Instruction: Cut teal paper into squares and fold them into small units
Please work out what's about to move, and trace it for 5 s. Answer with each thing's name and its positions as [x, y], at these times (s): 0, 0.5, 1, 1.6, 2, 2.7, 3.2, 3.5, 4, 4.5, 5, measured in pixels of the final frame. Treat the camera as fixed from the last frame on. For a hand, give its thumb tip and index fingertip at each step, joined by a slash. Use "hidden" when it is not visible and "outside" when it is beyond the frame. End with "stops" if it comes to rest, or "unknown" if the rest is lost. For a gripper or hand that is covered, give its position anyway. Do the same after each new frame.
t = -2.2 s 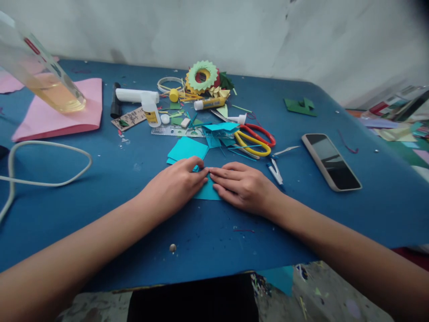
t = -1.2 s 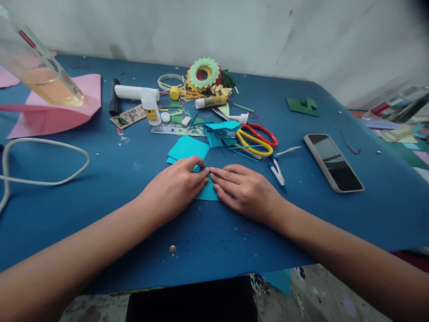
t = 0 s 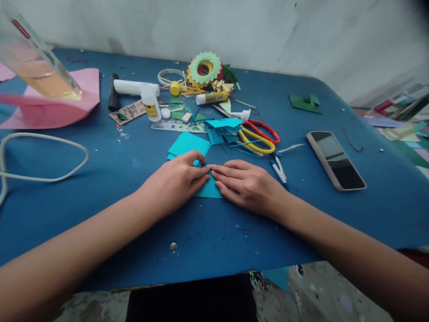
folded teal paper piece: [209, 185] [209, 185] [211, 185] [213, 184] [212, 184] [209, 184] [210, 185] [209, 184] [210, 179] [211, 171] [210, 171]
left hand: [208, 176]/[211, 172] [208, 176]/[212, 171] [207, 177]/[212, 167] [206, 176]/[211, 165] [207, 183]/[210, 163] [206, 200]/[206, 179] [213, 208]/[209, 178] [207, 203]/[209, 181] [207, 194]/[208, 186] [206, 183]/[210, 182] [201, 187]/[207, 182]
right hand: [217, 183]/[209, 176] [217, 183]/[209, 177] [217, 182]/[207, 175] [227, 198]/[218, 190] [222, 184]/[211, 178] [218, 183]/[210, 180] [216, 184]/[209, 180] [213, 190]/[211, 179] [222, 193]/[216, 189] [219, 176]/[222, 179] [216, 174]/[222, 177]

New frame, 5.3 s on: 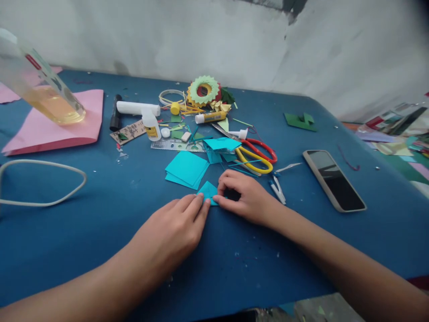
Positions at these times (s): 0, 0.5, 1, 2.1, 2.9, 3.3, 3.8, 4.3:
left hand: [196, 217]/[210, 203] [198, 240]/[212, 214] [200, 242]/[212, 215] [210, 230]/[217, 204] [207, 231]/[212, 212] [200, 233]/[207, 215] [203, 241]/[210, 215] [192, 238]/[194, 225]
right hand: [215, 196]/[221, 201] [215, 196]/[222, 200] [215, 196]/[222, 200] [222, 199]/[222, 200] [228, 212]/[224, 215] [222, 206]/[235, 209] [217, 207]/[228, 202] [230, 207]/[232, 200]

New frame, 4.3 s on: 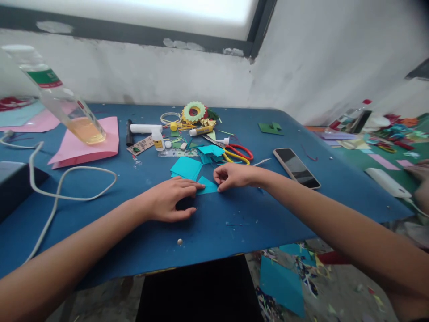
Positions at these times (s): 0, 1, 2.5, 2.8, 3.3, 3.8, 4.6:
left hand: [195, 210]/[195, 204] [196, 198]/[200, 196] [200, 186]/[204, 190] [199, 186]/[204, 190] [198, 186]/[204, 190] [191, 199]/[195, 198] [212, 210]/[209, 189]
right hand: [220, 191]/[220, 186] [211, 192]/[207, 188] [209, 187]/[211, 187] [207, 184]/[211, 187] [206, 184]/[216, 186] [206, 186]/[214, 180] [210, 187]/[216, 181]

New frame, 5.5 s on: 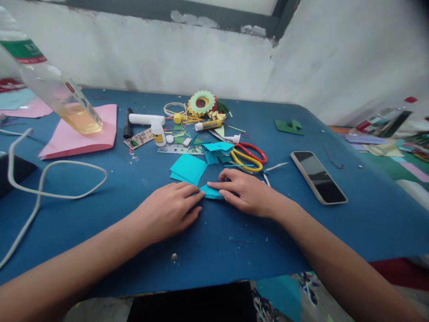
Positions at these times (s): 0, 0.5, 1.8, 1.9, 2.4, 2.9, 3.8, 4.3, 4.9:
folded teal paper piece: [211, 192] [208, 191] [207, 193] [206, 195] [207, 192] [207, 193] [209, 193] [213, 211] [213, 212]
left hand: [201, 208]/[205, 198] [208, 216]/[208, 200] [202, 202]/[201, 204] [200, 201]/[203, 200] [201, 194]/[202, 192] [203, 194]/[198, 193] [204, 200]/[208, 197] [200, 210]/[203, 218] [199, 210]/[204, 214]
right hand: [220, 192]/[206, 185] [217, 201]/[209, 196] [213, 207]/[210, 205] [213, 205]/[212, 203] [214, 195]/[210, 192] [212, 194]/[216, 194] [215, 195]/[213, 195] [226, 209]/[221, 218] [219, 207]/[217, 210]

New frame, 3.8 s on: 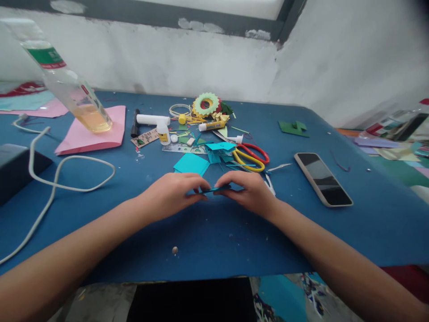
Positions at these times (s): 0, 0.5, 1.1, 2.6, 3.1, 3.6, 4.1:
folded teal paper piece: [210, 191] [214, 208] [214, 210] [213, 209] [214, 209] [213, 209] [214, 212]
left hand: [205, 197]/[209, 194] [202, 207]/[204, 215] [201, 207]/[205, 211] [204, 219]/[203, 223] [203, 208]/[208, 205] [203, 204]/[208, 204] [197, 221]/[206, 216]
right hand: [217, 192]/[215, 192] [227, 207]/[222, 215] [220, 205]/[218, 207] [218, 209]/[223, 205] [218, 207]/[220, 202] [219, 208]/[213, 201] [229, 215]/[216, 209]

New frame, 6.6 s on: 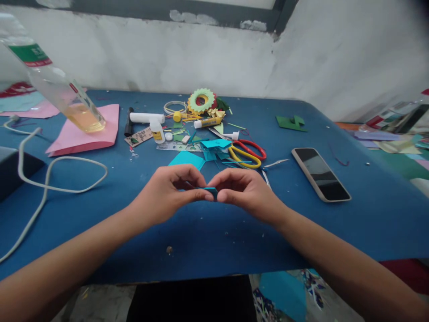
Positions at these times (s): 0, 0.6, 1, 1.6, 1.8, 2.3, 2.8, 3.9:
folded teal paper piece: [210, 191] [213, 186] [214, 185] [208, 189] [208, 189] [211, 183] [211, 180] [227, 170]
flat teal paper square: [187, 160] [187, 160] [187, 160] [187, 160] [187, 160] [187, 160] [187, 160] [194, 171]
left hand: [214, 196]/[204, 192] [211, 193]/[213, 189] [208, 190]/[207, 186] [210, 195]/[210, 197] [212, 194]/[211, 197] [208, 185]/[208, 187] [203, 180]/[202, 179] [189, 179]/[186, 161]
right hand: [210, 195]/[211, 190] [214, 188]/[212, 184] [215, 189]/[206, 181] [209, 192]/[204, 190] [208, 193]/[204, 194] [212, 187]/[204, 182] [211, 184]/[210, 177] [237, 171]/[224, 171]

